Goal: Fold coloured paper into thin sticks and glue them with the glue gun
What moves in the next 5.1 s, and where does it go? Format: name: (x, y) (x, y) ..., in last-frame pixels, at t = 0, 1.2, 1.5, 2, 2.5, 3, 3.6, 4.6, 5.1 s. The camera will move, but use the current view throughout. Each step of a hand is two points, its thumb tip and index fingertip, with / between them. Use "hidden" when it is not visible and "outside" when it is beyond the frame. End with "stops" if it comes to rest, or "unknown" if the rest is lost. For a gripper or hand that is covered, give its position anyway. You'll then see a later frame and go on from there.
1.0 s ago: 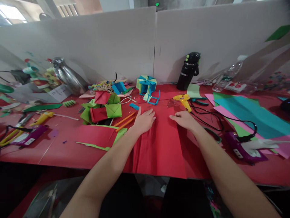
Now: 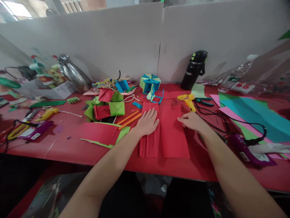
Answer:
creased red paper strip: (150, 130) (148, 116) (147, 113) (148, 112) (146, 111) (143, 113) (138, 109) (160, 128) (154, 113)
flat red paper sheet: (174, 128) (170, 117) (170, 116) (170, 116) (172, 118) (168, 125) (193, 147) stops
left hand: (158, 120)/(156, 111) (153, 115)/(152, 110) (156, 118)/(153, 110) (155, 117)/(151, 109) (154, 117)/(151, 110) (142, 112)/(139, 105) (134, 105)/(135, 105) (156, 124)/(159, 120) (150, 109)/(152, 104)
right hand: (176, 118)/(183, 125) (171, 118)/(178, 125) (172, 118)/(180, 126) (171, 123)/(180, 129) (173, 129)/(186, 133) (170, 123)/(178, 125) (172, 112)/(173, 111) (170, 122)/(167, 121) (181, 102)/(181, 98)

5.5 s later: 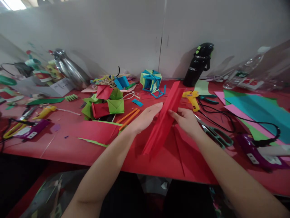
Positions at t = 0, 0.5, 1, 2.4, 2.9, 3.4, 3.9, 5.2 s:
creased red paper strip: (164, 120) (166, 129) (155, 129) (162, 127) (165, 129) (159, 143) (162, 147) (161, 142)
left hand: (162, 106)/(165, 104) (168, 109)/(166, 106) (159, 116)/(158, 112) (150, 124)/(156, 120) (162, 124)/(157, 126) (170, 130)/(168, 131) (175, 129)/(164, 131) (171, 125)/(167, 130)
right hand: (167, 110)/(167, 114) (164, 116)/(166, 118) (173, 111)/(175, 103) (177, 124)/(172, 125) (172, 122)/(175, 122) (175, 125)/(175, 121) (170, 122)/(175, 123) (178, 111)/(180, 115)

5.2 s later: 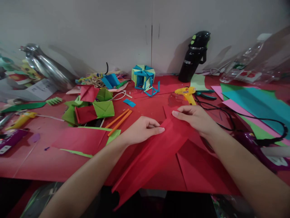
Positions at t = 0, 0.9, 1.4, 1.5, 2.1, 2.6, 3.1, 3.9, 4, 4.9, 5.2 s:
creased red paper strip: (155, 150) (159, 132) (161, 126) (161, 126) (160, 120) (159, 111) (158, 126) (156, 129) (156, 129) (161, 130) (164, 130)
left hand: (166, 130)/(162, 135) (155, 126)/(153, 129) (152, 120)/(150, 123) (154, 120)/(151, 123) (144, 119)/(140, 124) (131, 113)/(131, 112) (130, 121)/(130, 122) (146, 122)/(149, 123) (148, 123)/(151, 123) (148, 133)/(154, 123) (149, 132)/(155, 124)
right hand: (172, 113)/(176, 117) (184, 102)/(186, 104) (187, 100)/(189, 102) (188, 99)/(190, 101) (191, 98)/(195, 99) (193, 99)/(196, 101) (180, 119)/(180, 117) (163, 122)/(160, 123) (162, 122)/(159, 123) (172, 130)/(164, 125) (185, 123)/(183, 124)

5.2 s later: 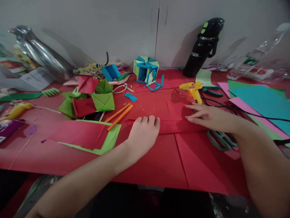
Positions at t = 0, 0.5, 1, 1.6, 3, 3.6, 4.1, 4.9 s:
creased red paper strip: (166, 127) (165, 125) (163, 122) (163, 124) (164, 125) (162, 123) (159, 121) (158, 122)
left hand: (150, 128)/(157, 120) (147, 120)/(150, 122) (136, 119)/(136, 120) (137, 120)/(136, 123) (144, 134)/(154, 119) (136, 119)/(139, 123) (137, 117)/(139, 119) (142, 120)/(145, 122)
right hand: (189, 120)/(185, 121) (190, 118)/(192, 118) (191, 117)/(191, 118) (189, 120)/(189, 122) (181, 125)/(178, 122) (184, 118)/(184, 118) (181, 117)/(180, 118) (169, 120)/(169, 120)

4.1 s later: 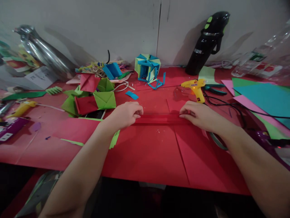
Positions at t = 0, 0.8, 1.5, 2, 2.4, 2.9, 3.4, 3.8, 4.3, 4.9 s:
creased red paper strip: (161, 119) (159, 120) (160, 123) (160, 124) (161, 123) (161, 121) (166, 126) (165, 120) (168, 132) (170, 139)
left hand: (138, 115)/(141, 117) (143, 118)/(146, 120) (145, 124)/(145, 128) (145, 122)/(147, 123) (143, 121)/(146, 124) (141, 122)/(147, 124) (157, 129)/(156, 131) (165, 126)/(164, 124) (181, 130)/(175, 135) (168, 118)/(162, 113)
right hand: (182, 115)/(182, 116) (171, 118)/(170, 118) (175, 123)/(172, 127) (172, 122)/(171, 123) (175, 123)/(178, 123) (181, 122)/(176, 122) (177, 122)/(179, 119) (187, 99)/(189, 97) (173, 109)/(174, 111) (167, 115)/(177, 121)

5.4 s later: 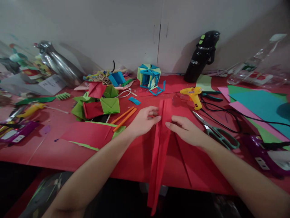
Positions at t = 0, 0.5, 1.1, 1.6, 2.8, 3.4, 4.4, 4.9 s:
creased red paper strip: (161, 145) (170, 148) (170, 129) (161, 121) (161, 124) (161, 123) (166, 123) (167, 123)
left hand: (161, 117)/(160, 111) (167, 119)/(162, 113) (147, 104)/(142, 101) (136, 122)/(137, 115) (142, 126)/(143, 129) (141, 127)/(143, 129) (141, 139)/(148, 128) (146, 138)/(153, 128)
right hand: (165, 123)/(175, 129) (166, 118)/(173, 124) (173, 135)/(171, 128) (177, 118)/(176, 111) (154, 126)/(152, 129) (153, 126)/(154, 127) (175, 125)/(173, 128) (172, 126)/(174, 128)

